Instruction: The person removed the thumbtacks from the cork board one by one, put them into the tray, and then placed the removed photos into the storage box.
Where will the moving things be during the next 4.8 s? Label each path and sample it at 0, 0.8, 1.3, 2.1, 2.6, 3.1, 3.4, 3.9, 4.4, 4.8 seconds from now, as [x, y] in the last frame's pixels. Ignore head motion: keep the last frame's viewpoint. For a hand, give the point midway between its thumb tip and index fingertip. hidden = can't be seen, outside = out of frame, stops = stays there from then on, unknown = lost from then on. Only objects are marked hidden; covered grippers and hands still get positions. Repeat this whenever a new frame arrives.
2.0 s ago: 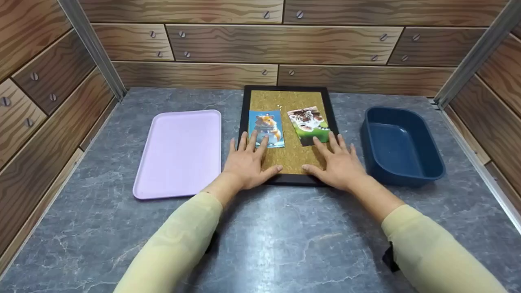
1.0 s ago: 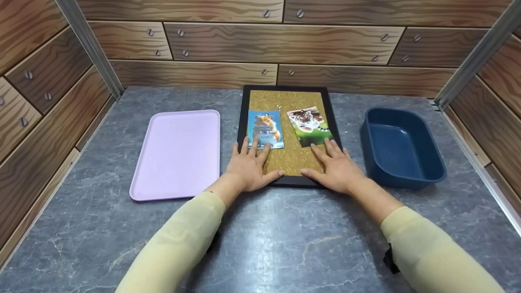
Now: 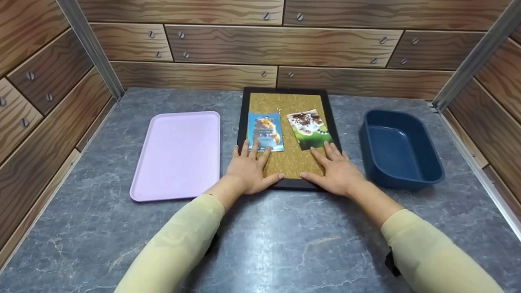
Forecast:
black-framed cork board: [287, 136] [286, 139] [287, 142] [287, 147] [288, 150] [289, 153] [290, 156] [290, 160] [291, 162] [291, 164]
small metal thumbtack: [265, 116] [265, 119] [265, 122] [265, 127] [266, 129] [266, 132] [266, 134] [266, 137] [267, 139] [267, 142]
blue hamster photo: [265, 132] [265, 135] [265, 139] [265, 143] [266, 146] [265, 149] [266, 152] [266, 155] [267, 158] [267, 160]
left hand: [284, 164] [284, 168] [285, 172] [285, 178] [285, 182] [286, 185] [286, 188] unknown

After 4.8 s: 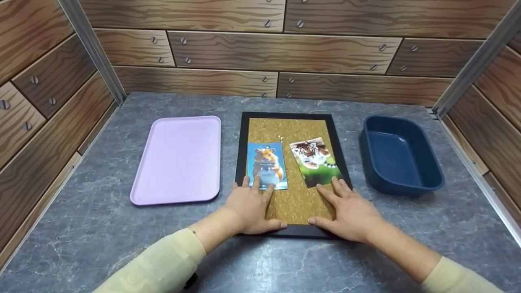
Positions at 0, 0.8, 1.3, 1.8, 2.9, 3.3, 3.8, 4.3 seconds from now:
right hand: [319, 202] [320, 206] [321, 198] [309, 186] [289, 201] stops

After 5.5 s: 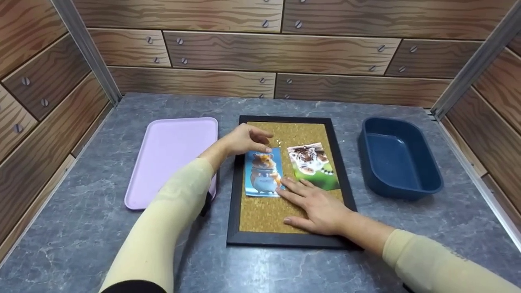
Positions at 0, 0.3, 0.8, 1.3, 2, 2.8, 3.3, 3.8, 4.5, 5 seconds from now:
left hand: [280, 147] [278, 151] [279, 154] [278, 156] [276, 157] stops

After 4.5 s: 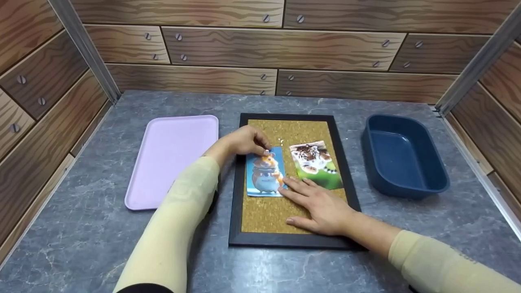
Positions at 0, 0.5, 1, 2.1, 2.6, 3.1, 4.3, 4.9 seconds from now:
small metal thumbtack: [269, 151] [268, 151] [268, 151] [269, 151] [268, 151] [268, 151] [247, 126] [223, 117]
left hand: [276, 156] [276, 156] [276, 156] [275, 157] [275, 156] [275, 156] [256, 132] [232, 122]

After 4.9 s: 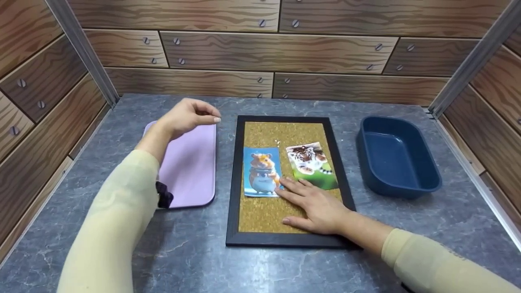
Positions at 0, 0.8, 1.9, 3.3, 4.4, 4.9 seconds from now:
small metal thumbtack: [220, 119] [203, 117] [191, 134] [194, 150] [196, 157] [196, 157]
left hand: [229, 124] [212, 123] [201, 139] [204, 155] [205, 160] [206, 159]

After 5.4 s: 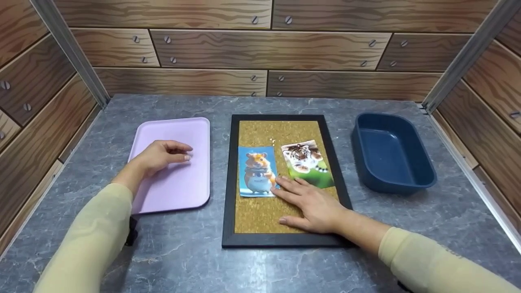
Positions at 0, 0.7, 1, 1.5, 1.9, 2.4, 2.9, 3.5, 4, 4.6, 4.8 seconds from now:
left hand: [201, 158] [202, 153] [205, 150] [223, 147] [236, 145] [246, 144] [249, 146] [253, 148] [254, 152] [257, 162] [257, 164]

